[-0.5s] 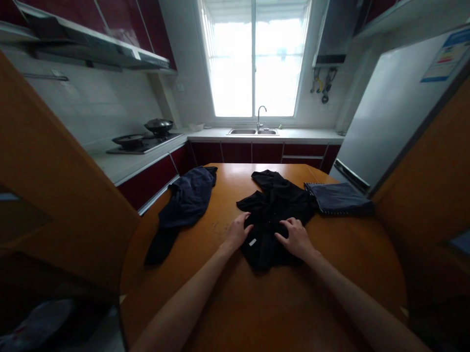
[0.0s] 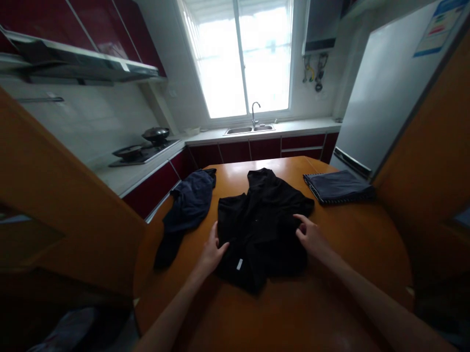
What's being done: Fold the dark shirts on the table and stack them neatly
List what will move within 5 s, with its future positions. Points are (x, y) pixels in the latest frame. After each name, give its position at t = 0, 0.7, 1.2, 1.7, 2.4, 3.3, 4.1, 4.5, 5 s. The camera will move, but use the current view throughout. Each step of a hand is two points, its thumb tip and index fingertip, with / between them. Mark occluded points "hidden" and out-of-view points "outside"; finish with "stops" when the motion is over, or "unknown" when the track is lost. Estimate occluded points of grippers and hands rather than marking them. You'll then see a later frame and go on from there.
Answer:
black polo shirt: (263, 225) (272, 242) (268, 242) (262, 246) (263, 259) (270, 242) (266, 234) stops
left hand: (227, 242)/(219, 225) (220, 223)/(219, 214) (197, 226)/(196, 223) (220, 274)/(225, 271) (231, 220)/(233, 220) (236, 177)/(236, 177) (260, 187)/(261, 181) (241, 177)/(239, 173) (243, 176)/(241, 172)
right hand: (298, 230)/(293, 217) (332, 249)/(332, 238) (354, 234)/(350, 234) (309, 287)/(302, 284) (281, 236)/(276, 237) (305, 176)/(304, 178) (264, 185)/(263, 179) (281, 173)/(284, 169) (281, 174)/(283, 168)

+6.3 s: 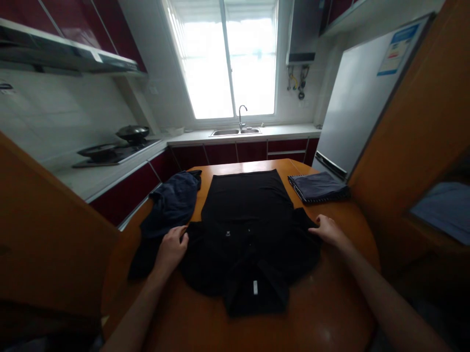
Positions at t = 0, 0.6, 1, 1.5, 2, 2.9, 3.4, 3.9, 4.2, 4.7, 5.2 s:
black polo shirt: (248, 229) (251, 229) (251, 228) (252, 243) stops
left hand: (185, 234)/(188, 227) (199, 242)/(204, 232) (220, 293)/(227, 291) (234, 283)/(240, 284) (251, 235)/(253, 224) stops
right hand: (310, 229)/(315, 224) (318, 226)/(318, 219) (294, 287)/(288, 288) (280, 274)/(270, 272) (269, 199)/(274, 191) (260, 178)/(264, 174) (235, 185)/(237, 179) (236, 185)/(240, 179) (267, 188)/(274, 184) (268, 193)/(275, 188) (269, 221)/(272, 209)

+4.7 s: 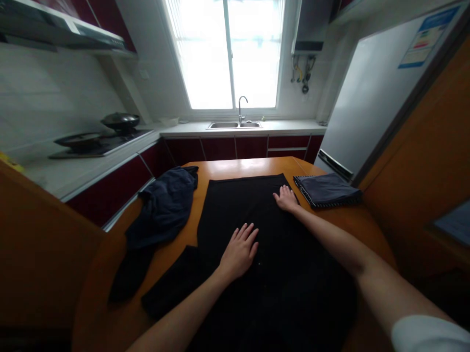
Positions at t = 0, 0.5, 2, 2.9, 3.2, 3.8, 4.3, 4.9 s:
black polo shirt: (259, 252) (259, 253) (261, 254) (265, 270) (263, 266) (264, 264) (265, 265) (267, 271)
left hand: (258, 244)/(259, 230) (258, 243)/(260, 230) (260, 244)/(262, 232) (247, 336)/(257, 320) (247, 338)/(261, 326) outside outside (165, 308)/(170, 294)
right hand: (273, 195)/(280, 188) (275, 227)/(277, 212) (351, 247)/(353, 238) (298, 332)/(287, 321) (299, 328)/(285, 323) outside outside (322, 331)/(308, 315)

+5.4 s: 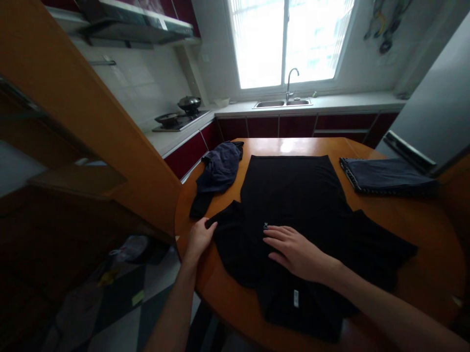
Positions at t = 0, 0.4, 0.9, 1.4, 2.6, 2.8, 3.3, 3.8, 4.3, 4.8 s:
black polo shirt: (295, 225) (292, 223) (293, 221) (293, 218) (288, 219) stops
left hand: (214, 222)/(212, 223) (208, 224)/(206, 224) (210, 213)/(207, 208) (272, 197)/(274, 189) (274, 201)/(275, 192) stops
right hand: (271, 257)/(260, 243) (249, 259)/(241, 235) (251, 253)/(243, 233) (275, 222)/(267, 219) (379, 244)/(381, 241) (370, 214)/(375, 216) (342, 194)/(345, 192) (340, 194)/(345, 190) (347, 191)/(350, 187) (327, 201)/(345, 192)

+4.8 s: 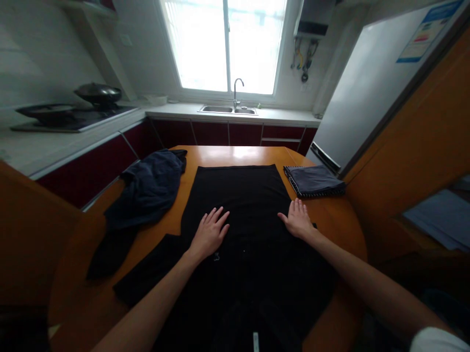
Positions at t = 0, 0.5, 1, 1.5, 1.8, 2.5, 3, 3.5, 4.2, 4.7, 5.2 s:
left hand: (227, 225)/(229, 213) (227, 225)/(229, 213) (227, 225)/(229, 213) (226, 226)/(229, 213) (226, 225)/(229, 213) (226, 225)/(228, 213) (226, 226)/(229, 213) (223, 224)/(222, 210) stops
right hand: (278, 213)/(291, 201) (266, 187)/(270, 180) (253, 183)/(255, 176) (262, 172)/(264, 166) (232, 208)/(230, 194) (236, 194)/(238, 184) (261, 173)/(264, 168) (221, 212)/(217, 200) (262, 202)/(267, 192) (266, 189)/(273, 181) (263, 174)/(269, 170)

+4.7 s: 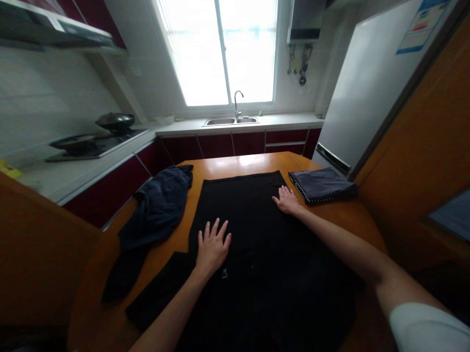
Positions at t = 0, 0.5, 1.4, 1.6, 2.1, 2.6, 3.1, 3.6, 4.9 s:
right hand: (272, 197)/(280, 188) (269, 181)/(275, 176) (272, 184)/(278, 178) (270, 199)/(273, 190) (306, 246)/(305, 228) (353, 252)/(351, 241) (341, 267)/(344, 262) (349, 255)/(352, 259) (302, 225)/(299, 224)

